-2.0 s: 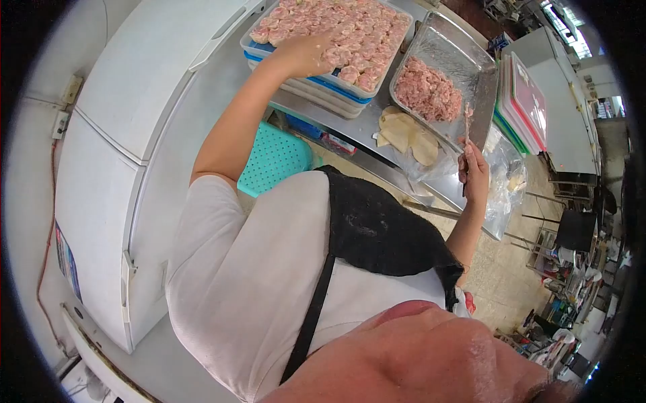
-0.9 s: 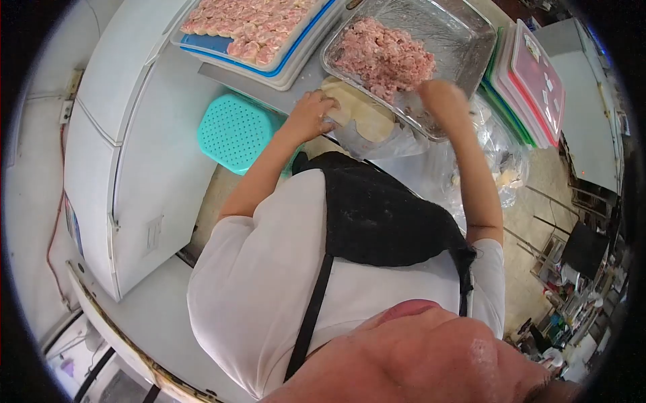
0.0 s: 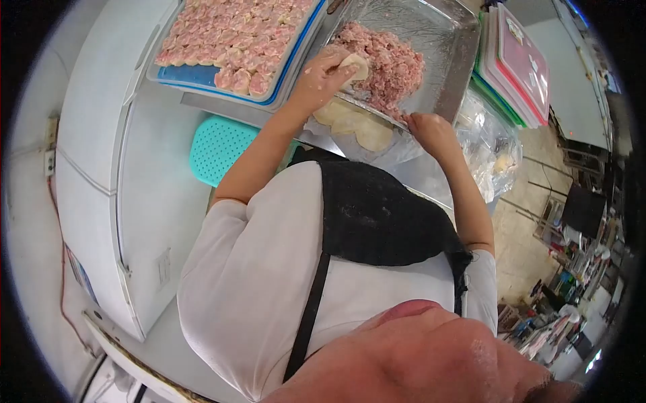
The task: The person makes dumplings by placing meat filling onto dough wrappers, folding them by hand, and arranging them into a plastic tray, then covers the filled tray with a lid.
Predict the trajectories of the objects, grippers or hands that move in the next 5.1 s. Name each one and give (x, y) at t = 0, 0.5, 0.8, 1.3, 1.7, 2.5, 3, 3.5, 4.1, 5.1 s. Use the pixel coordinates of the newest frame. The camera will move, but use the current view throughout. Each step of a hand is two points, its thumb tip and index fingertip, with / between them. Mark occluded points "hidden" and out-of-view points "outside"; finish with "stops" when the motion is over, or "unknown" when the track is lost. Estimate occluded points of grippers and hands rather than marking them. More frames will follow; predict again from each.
metal spreading knife: (402, 117) (419, 72) (406, 94) (419, 94) (451, 116) (449, 100) (402, 74) (393, 85) (410, 104) (406, 104)
dumpling wrapper with filling: (354, 69) (385, 59) (366, 57) (379, 59) (408, 84) (387, 82) (368, 46) (330, 48) (337, 58) (208, 63)
left hand: (350, 70)/(351, 61) (368, 38)/(392, 41) (328, 27)/(371, 34) (362, 33)/(387, 41) (422, 107)/(433, 78) (407, 106)/(408, 62) (378, 65)/(371, 40) (333, 77)/(347, 37) (341, 82)/(356, 45) (209, 74)/(208, 32)
right hand: (408, 117)/(415, 123) (429, 79)/(415, 89) (419, 109)/(422, 106) (433, 111)/(434, 104) (461, 124)/(451, 114) (458, 112)/(453, 103) (416, 91)/(416, 75) (392, 106)/(399, 90) (420, 116)/(419, 110) (408, 115)/(400, 104)

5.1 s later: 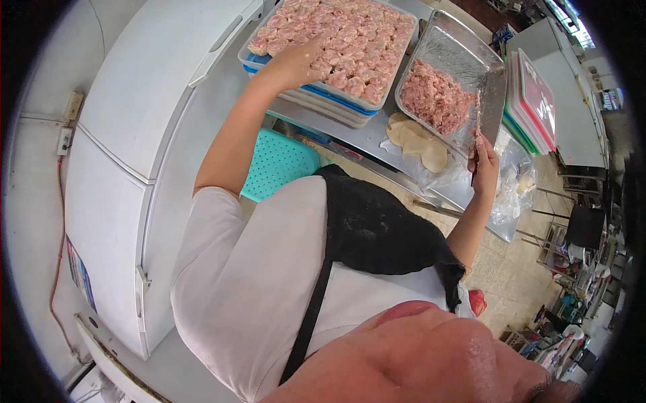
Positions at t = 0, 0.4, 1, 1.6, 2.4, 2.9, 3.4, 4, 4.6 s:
metal spreading knife: (477, 131) (479, 128) (473, 127) (474, 144) (447, 106) (463, 116) (478, 118) (485, 135) (494, 124)
dumpling wrapper with filling: hidden hidden hidden (429, 141) (434, 123) (429, 88) (449, 94) (468, 121) (466, 107)
left hand: (320, 72)/(327, 33) (310, 71)/(328, 42) (429, 148)/(430, 139) (434, 141)/(432, 132) (430, 106)/(436, 106) (414, 62)/(436, 70) (446, 70)/(451, 72) (478, 138)/(480, 118) (482, 126)/(476, 90)
right hand: (480, 138)/(471, 130) (488, 137)/(487, 139) (483, 133)/(484, 136) (484, 146)/(487, 149) (455, 106)/(447, 109) (473, 127)/(473, 120) (488, 132)/(486, 122) (494, 143)/(485, 133) (501, 133)/(497, 124)

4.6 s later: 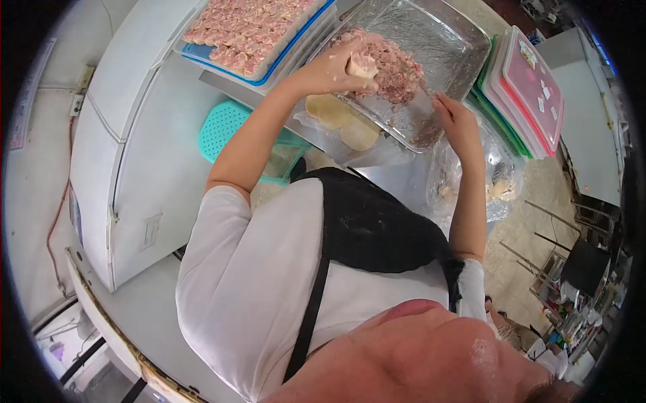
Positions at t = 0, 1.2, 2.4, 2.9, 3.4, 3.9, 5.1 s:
metal spreading knife: (429, 93) (346, 95) (423, 99) (391, 123) (416, 128) (343, 83) (394, 84)
dumpling wrapper with filling: (361, 65) (193, 39) (210, 50) stops
dumpling wrapper with filling: hidden hidden hidden (337, 112) (320, 83) (299, 109) (368, 60)
left hand: (376, 85)/(377, 43) (191, 48)/(187, 23) (327, 107)/(337, 97) (353, 125)/(355, 118) (311, 71)/(317, 64) (299, 103)/(312, 105) (352, 30)/(378, 38)
right hand: (438, 103)/(438, 93) (342, 109)/(346, 102) (431, 113)/(434, 116) (413, 133)/(416, 135) (426, 129)/(433, 136) (345, 88)/(350, 93) (408, 102)/(411, 88)

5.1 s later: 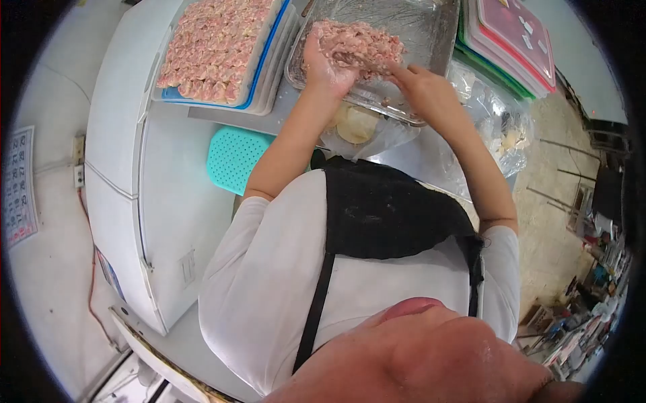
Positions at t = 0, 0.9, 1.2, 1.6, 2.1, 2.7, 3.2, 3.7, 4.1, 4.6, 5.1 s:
metal spreading knife: (376, 66) (397, 66) (412, 69) (357, 68) (262, 88) (216, 91) (326, 113) (349, 134) (360, 129) (392, 92) (385, 105)
dumpling wrapper with filling: (341, 50) (348, 60) (334, 60) (304, 60) (240, 79) (213, 80) (164, 88) (167, 83) (166, 83) (180, 90) (180, 90)
left hand: (314, 27)/(343, 25) (364, 70)/(354, 58) (345, 77)/(329, 45) (307, 80)/(299, 43) (237, 103)/(237, 80) (205, 97)/(205, 65) (163, 96)/(156, 72) (166, 90)/(166, 64) (161, 90)/(164, 65) (159, 92)/(158, 76) (328, 122)/(333, 111)
right hand: (396, 81)/(394, 66) (411, 79)/(404, 64) (427, 76)/(425, 70) (370, 79)/(375, 67) (273, 99)/(277, 80) (225, 104)/(226, 89) (333, 129)/(339, 116) (344, 156)/(350, 141) (350, 141)/(363, 124) (412, 108)/(415, 100) (406, 114)/(408, 115)

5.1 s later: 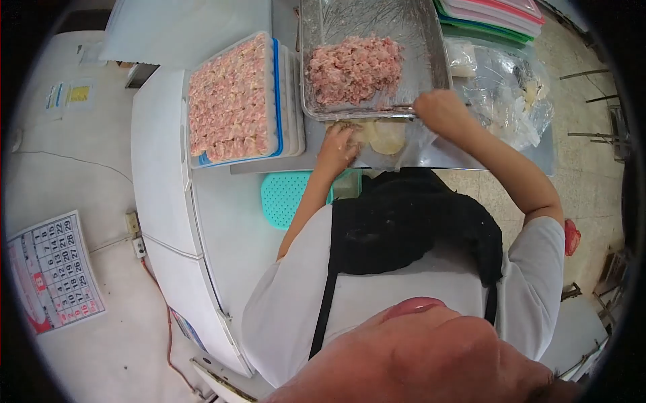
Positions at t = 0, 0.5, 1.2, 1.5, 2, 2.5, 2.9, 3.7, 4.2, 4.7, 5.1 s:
metal spreading knife: (402, 108) (421, 94) (410, 104) (386, 107) (345, 105) (355, 92) (375, 75) (392, 81) (393, 64) (370, 86) (293, 111)
dumpling wrapper with filling: (355, 133) (362, 133) (342, 127) (327, 129) (331, 125) (318, 83) (324, 72) (348, 89) (338, 82) (317, 102) (256, 128)
left hand: (358, 142)/(359, 131) (354, 130)/(350, 125) (335, 117)/(341, 111) (318, 119)/(323, 114) (331, 125)/(333, 117) (281, 74)/(313, 59) (283, 66)/(317, 52) (360, 94)/(358, 69) (362, 87)/(346, 68) (333, 114)/(326, 90) (269, 147)/(261, 116)
right hand: (425, 110)/(427, 110) (442, 89)/(443, 90) (429, 100)/(435, 100) (404, 109)/(407, 111) (348, 110)/(354, 108) (358, 93)/(360, 92) (398, 85)/(393, 73) (410, 84)/(401, 82) (408, 71)/(399, 62) (390, 87)/(386, 76) (304, 124)/(304, 107)

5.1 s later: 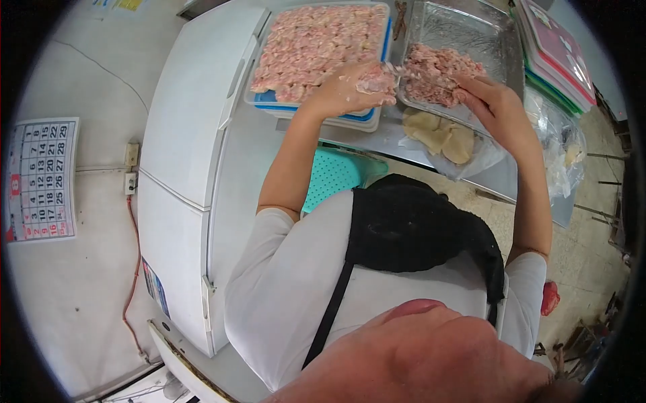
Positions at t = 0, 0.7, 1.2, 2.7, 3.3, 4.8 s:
metal spreading knife: (444, 81) (487, 133) (479, 124) (483, 122) (478, 96) (443, 101)
dumpling wrapper with filling: (376, 81) (253, 86) (261, 84) (270, 93) stops
round dough wrapper: hidden hidden hidden (466, 141) (432, 112) (426, 129)
left hand: (388, 103)/(383, 72) (257, 97)/(248, 78) (261, 96)/(266, 72) (465, 151)/(463, 141) (432, 105)/(435, 101) (422, 135)/(421, 126)
right hand: (456, 96)/(452, 83) (485, 151)/(485, 140) (477, 143)/(474, 131) (496, 120)/(499, 121) (482, 98)/(492, 103) (450, 111)/(455, 115)

